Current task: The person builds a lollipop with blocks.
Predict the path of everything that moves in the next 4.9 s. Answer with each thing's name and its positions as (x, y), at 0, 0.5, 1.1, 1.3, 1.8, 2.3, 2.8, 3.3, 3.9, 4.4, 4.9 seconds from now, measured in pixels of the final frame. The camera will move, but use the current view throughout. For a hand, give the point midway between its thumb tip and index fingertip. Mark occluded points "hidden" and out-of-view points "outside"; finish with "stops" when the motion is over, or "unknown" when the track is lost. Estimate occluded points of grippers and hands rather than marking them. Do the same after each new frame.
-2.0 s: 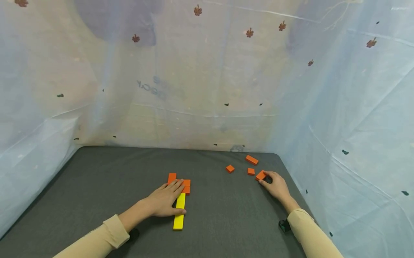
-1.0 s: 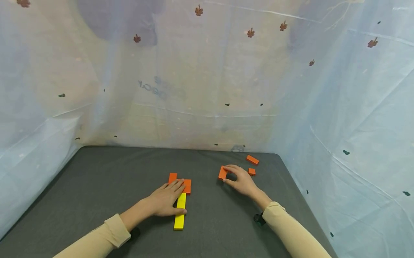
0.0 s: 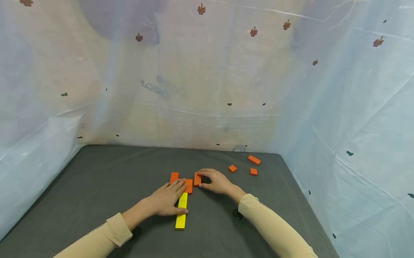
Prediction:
small orange square block: (232, 168) (232, 168) (232, 168) (232, 168) (232, 169) (232, 169) (232, 168) (232, 168) (219, 164) (202, 165) (188, 171)
right hand: (195, 180) (193, 181) (193, 181) (194, 181) (212, 167) (229, 167) (229, 169) (229, 169) (216, 164) (199, 165) (185, 171)

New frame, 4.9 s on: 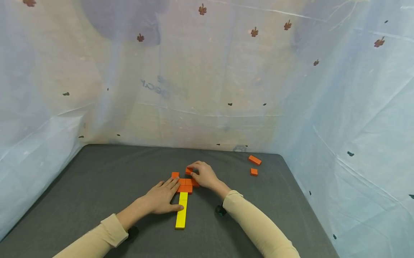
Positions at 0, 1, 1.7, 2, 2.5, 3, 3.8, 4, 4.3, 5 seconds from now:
right hand: (186, 171) (182, 172) (180, 173) (180, 174) (180, 174) (184, 171) (234, 163) (245, 165) (252, 169) (252, 173)

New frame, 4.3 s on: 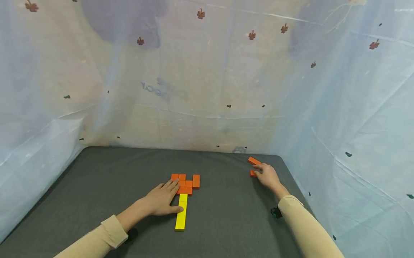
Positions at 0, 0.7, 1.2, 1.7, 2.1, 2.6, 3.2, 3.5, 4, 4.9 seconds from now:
small orange square block: (253, 173) (253, 173) (250, 173) (234, 169) (219, 169) (202, 172) (192, 174) (190, 175) stops
right hand: (251, 170) (251, 174) (248, 174) (232, 171) (217, 170) (199, 173) (188, 175) (186, 176) (186, 178) (198, 169)

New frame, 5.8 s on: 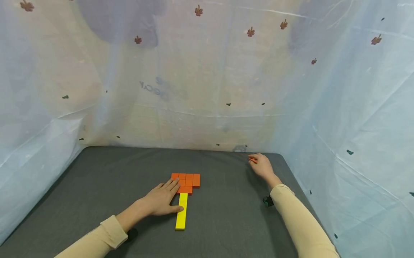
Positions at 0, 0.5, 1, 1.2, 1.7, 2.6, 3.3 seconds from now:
orange rectangular block: (254, 159) (255, 160) (255, 160) (254, 159) (254, 161) (238, 161) (209, 164)
right hand: (247, 159) (255, 161) (255, 162) (255, 162) (254, 162) (238, 163) (209, 165)

